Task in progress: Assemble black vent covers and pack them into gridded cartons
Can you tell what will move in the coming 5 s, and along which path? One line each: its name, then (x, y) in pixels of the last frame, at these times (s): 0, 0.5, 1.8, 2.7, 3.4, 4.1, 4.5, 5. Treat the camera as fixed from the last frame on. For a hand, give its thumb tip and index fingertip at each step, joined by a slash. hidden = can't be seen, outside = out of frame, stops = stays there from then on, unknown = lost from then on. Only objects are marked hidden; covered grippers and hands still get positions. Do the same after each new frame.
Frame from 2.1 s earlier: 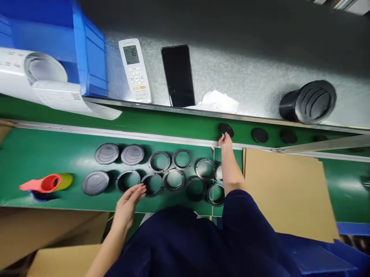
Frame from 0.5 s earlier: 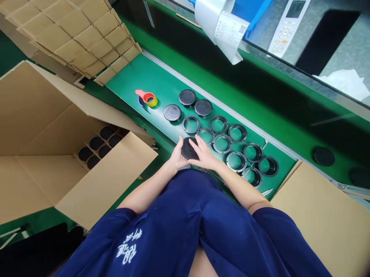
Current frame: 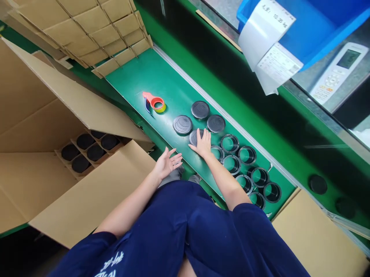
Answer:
black louvered vent cover: (197, 138) (194, 139) (74, 161) (104, 169) stops
assembled black round vent: (183, 125) (183, 125) (57, 176) (91, 179) (87, 178) stops
assembled black round vent: (200, 110) (200, 110) (200, 110) (200, 110) (200, 110) (199, 111) (180, 146) (95, 158)
assembled black round vent: (216, 124) (216, 124) (216, 124) (216, 124) (216, 124) (216, 125) (203, 161) (100, 148)
left hand: (168, 147)/(177, 149) (182, 137)/(184, 126) (66, 183)/(50, 171) (96, 180)/(94, 173) unknown
right hand: (189, 144)/(199, 129) (186, 139)/(196, 127) (69, 176)/(55, 152) (102, 174)/(95, 171) (79, 177)/(78, 177) (207, 130)/(218, 113) (194, 168)/(196, 145) (95, 160)/(83, 142)

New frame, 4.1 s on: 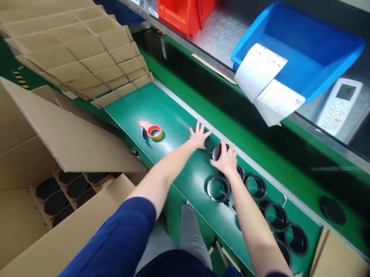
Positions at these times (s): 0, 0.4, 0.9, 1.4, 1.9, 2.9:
assembled black round vent: (202, 138) (182, 183) (82, 193) (104, 189) stops
assembled black round vent: (220, 153) (210, 200) (95, 180) (131, 174) stops
left hand: (203, 150)/(211, 133) (174, 202)/(184, 172) (76, 204)/(78, 184) (101, 197)/(106, 180) (107, 191)/(109, 181) (114, 190)/(119, 183)
right hand: (212, 161)/(222, 142) (198, 215)/(199, 181) (77, 199)/(70, 175) (119, 185)/(113, 172) (116, 180)/(121, 175) (121, 169)/(124, 168)

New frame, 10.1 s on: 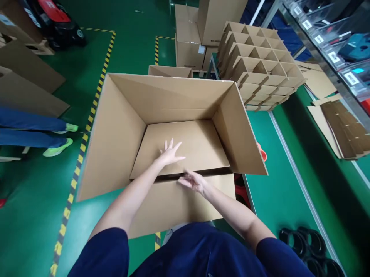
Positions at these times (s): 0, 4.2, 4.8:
cardboard grid divider: (261, 50) (182, 148) (227, 162)
left hand: (183, 159)/(179, 144) (156, 151)/(144, 148) (187, 159)/(183, 158)

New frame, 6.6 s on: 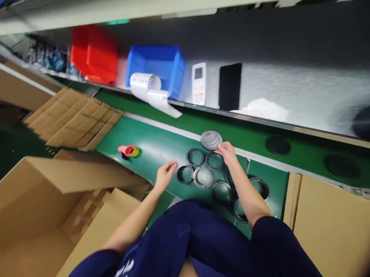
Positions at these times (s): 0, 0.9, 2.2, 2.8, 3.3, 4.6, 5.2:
black louvered vent cover: (211, 140) (141, 189) (173, 186) (190, 151) (194, 150) stops
black louvered vent cover: (278, 145) (278, 145) (278, 145) (278, 145) (278, 145) (167, 181) (174, 184)
left hand: (177, 165)/(177, 165) (105, 203)/(136, 184) (162, 181)/(174, 181) (181, 187)/(183, 178) (177, 172)/(179, 169) (140, 187)/(155, 177) (149, 188)/(166, 180)
right hand: (216, 143)/(221, 146) (143, 202)/(147, 191) (163, 208)/(164, 178) (181, 154)/(187, 142) (231, 130)/(237, 130) (160, 198)/(158, 187) (174, 188)/(168, 188)

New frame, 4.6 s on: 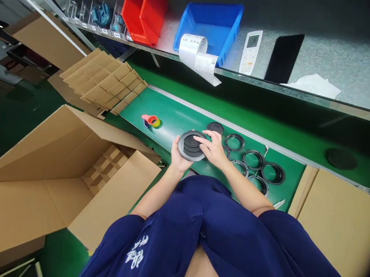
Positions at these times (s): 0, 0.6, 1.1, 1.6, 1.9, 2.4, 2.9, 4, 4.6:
black louvered vent cover: (193, 145) (199, 148) (198, 148) (203, 151) (233, 141) (235, 137) (238, 139) stops
black louvered vent cover: (341, 159) (341, 159) (341, 159) (341, 159) (341, 159) (341, 159) (327, 147) (201, 147) (197, 157)
left hand: (180, 135)/(193, 131) (188, 138)/(202, 136) (188, 137)/(202, 135) (203, 139)/(212, 140) (204, 137)/(210, 140) (202, 142)/(206, 141) (206, 140)/(209, 137) (189, 135)/(203, 133) (191, 145)/(203, 148)
right hand: (202, 145)/(195, 140) (216, 138)/(204, 142) (219, 138)/(206, 140) (198, 165)/(201, 140) (223, 143)/(234, 130) (230, 129)/(237, 123) (345, 137)/(337, 139) (214, 142)/(202, 141) (193, 171)/(194, 151)

